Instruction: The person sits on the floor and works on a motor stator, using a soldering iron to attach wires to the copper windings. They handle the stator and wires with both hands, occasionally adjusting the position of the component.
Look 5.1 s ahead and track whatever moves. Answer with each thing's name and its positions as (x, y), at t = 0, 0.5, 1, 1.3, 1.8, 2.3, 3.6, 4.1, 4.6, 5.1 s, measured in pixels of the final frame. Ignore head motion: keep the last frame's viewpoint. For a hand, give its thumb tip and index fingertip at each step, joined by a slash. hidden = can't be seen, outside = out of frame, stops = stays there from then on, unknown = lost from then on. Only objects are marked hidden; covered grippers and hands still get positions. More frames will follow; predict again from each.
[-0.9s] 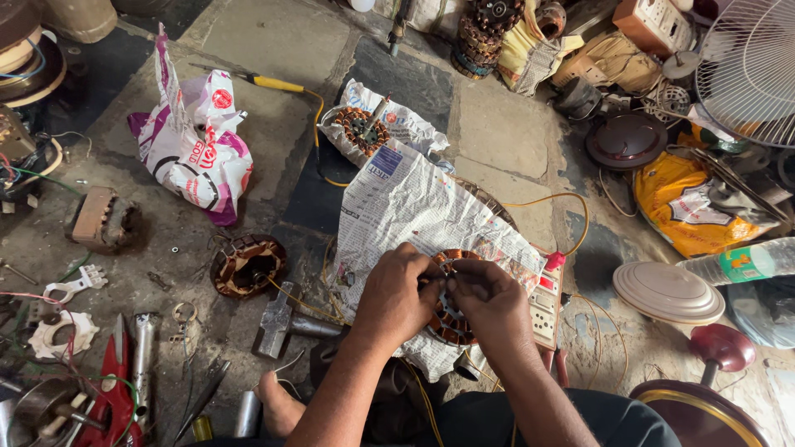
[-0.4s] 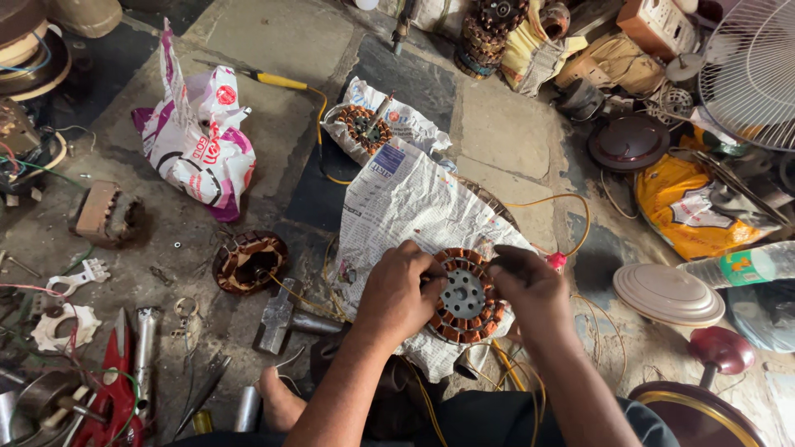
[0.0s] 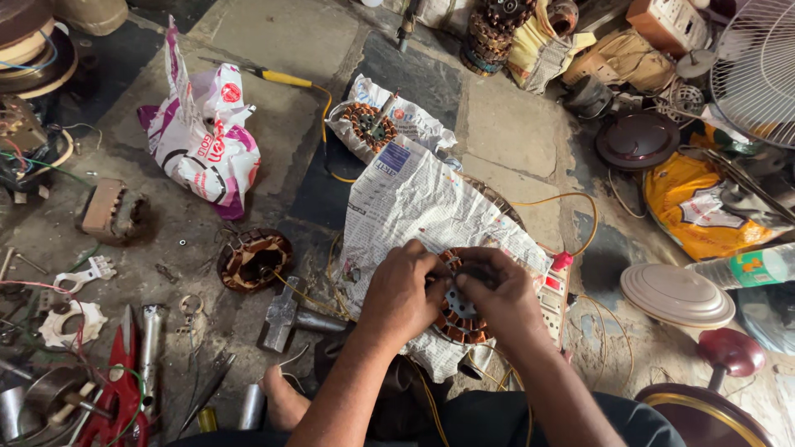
right hand: (463, 279)/(464, 255) (517, 295)/(509, 277) (476, 289)/(475, 277) (463, 282)/(462, 263) (462, 285)/(461, 273) (474, 281)/(470, 270) (507, 264)/(510, 253) (502, 298)/(488, 288) (457, 284)/(456, 278) (478, 274)/(476, 265)

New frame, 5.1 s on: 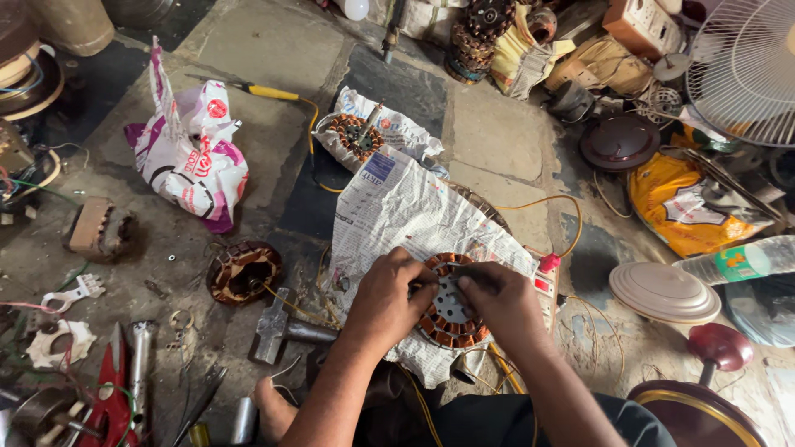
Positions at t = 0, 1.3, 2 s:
right hand: (465, 279)/(464, 270) (497, 276)/(491, 268) (453, 279)/(447, 260)

